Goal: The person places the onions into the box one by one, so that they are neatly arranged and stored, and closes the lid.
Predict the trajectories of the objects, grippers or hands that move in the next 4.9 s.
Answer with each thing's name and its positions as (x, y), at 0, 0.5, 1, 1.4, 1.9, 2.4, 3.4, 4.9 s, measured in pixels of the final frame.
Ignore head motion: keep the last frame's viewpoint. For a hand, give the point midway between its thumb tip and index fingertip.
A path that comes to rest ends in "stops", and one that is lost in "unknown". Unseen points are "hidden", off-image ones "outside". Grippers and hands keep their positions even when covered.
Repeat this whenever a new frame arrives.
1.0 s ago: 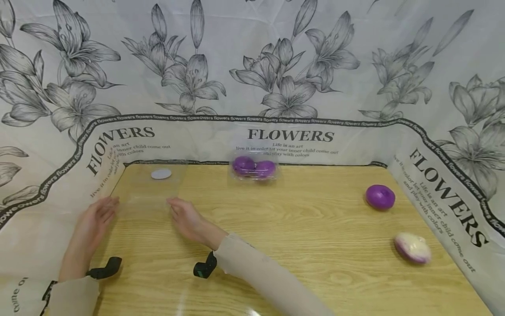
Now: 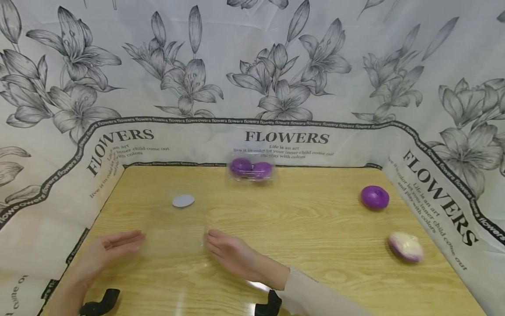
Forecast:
clear plastic clamshell box with oval sticker: (177, 226) (207, 234) (239, 233) (250, 231) stops
left hand: (149, 237) (179, 250) (215, 251) (229, 248) (234, 239) stops
right hand: (219, 233) (254, 248) (291, 249) (299, 246) (298, 243) (311, 235) (432, 214) (408, 234)

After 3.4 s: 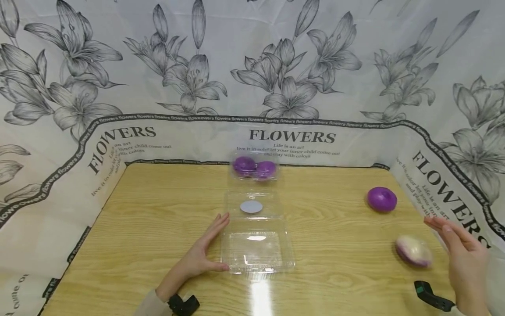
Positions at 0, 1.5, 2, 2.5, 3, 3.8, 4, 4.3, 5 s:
white onion with purple streaks: (413, 251) (413, 248) (395, 228) (368, 207) (345, 195) (298, 197) (284, 205) (262, 221) (243, 240)
right hand: (443, 218) (416, 238) (396, 221) (373, 203) (351, 192) (305, 196) (288, 204) (265, 219) (248, 238)

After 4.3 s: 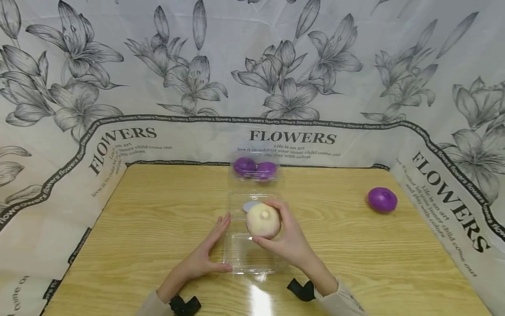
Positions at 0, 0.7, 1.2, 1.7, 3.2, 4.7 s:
white onion with purple streaks: (264, 221) (244, 241) stops
right hand: (266, 220) (249, 239) (247, 240) (248, 240) (372, 178) (390, 199)

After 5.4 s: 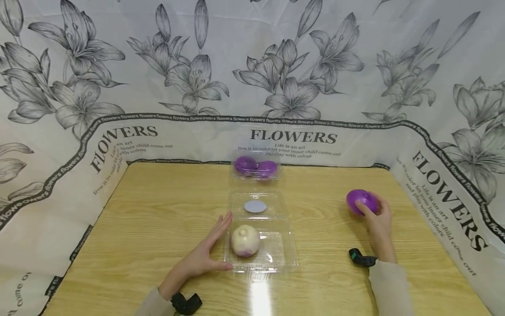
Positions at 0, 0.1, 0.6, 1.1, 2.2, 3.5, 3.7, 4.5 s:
purple onion: (362, 203) (360, 200) (344, 197) (314, 208) (277, 246) (281, 237) stops
right hand: (370, 195) (368, 193) (349, 190) (320, 203) (277, 246) (294, 209) (293, 211) (291, 214)

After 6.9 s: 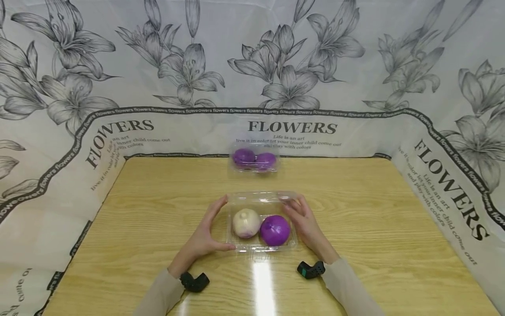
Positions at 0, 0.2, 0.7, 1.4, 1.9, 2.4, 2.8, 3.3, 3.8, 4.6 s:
left hand: (239, 221) (240, 223) (239, 227) (235, 232) (237, 247) (240, 250) (241, 248) (239, 247) (240, 246) (228, 240)
right hand: (294, 201) (301, 202) (299, 212) (300, 222) (302, 239) (300, 245) (300, 244) (299, 244) (299, 243) (303, 221)

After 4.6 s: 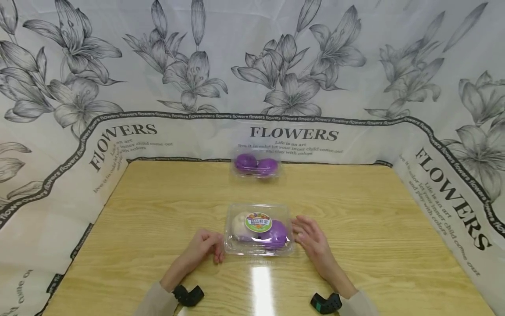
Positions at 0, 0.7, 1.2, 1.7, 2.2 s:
clear plastic clamshell box with oval sticker: (259, 231) (260, 229) (260, 217) (258, 206) (258, 206)
white onion with purple streaks: (244, 226) (246, 225) (246, 214) (245, 203) (246, 203)
purple onion: (273, 234) (275, 233) (273, 221) (271, 209) (272, 209)
left hand: (229, 244) (242, 229) (242, 218) (242, 206) (241, 205)
right hand: (304, 226) (296, 229) (294, 217) (291, 205) (292, 205)

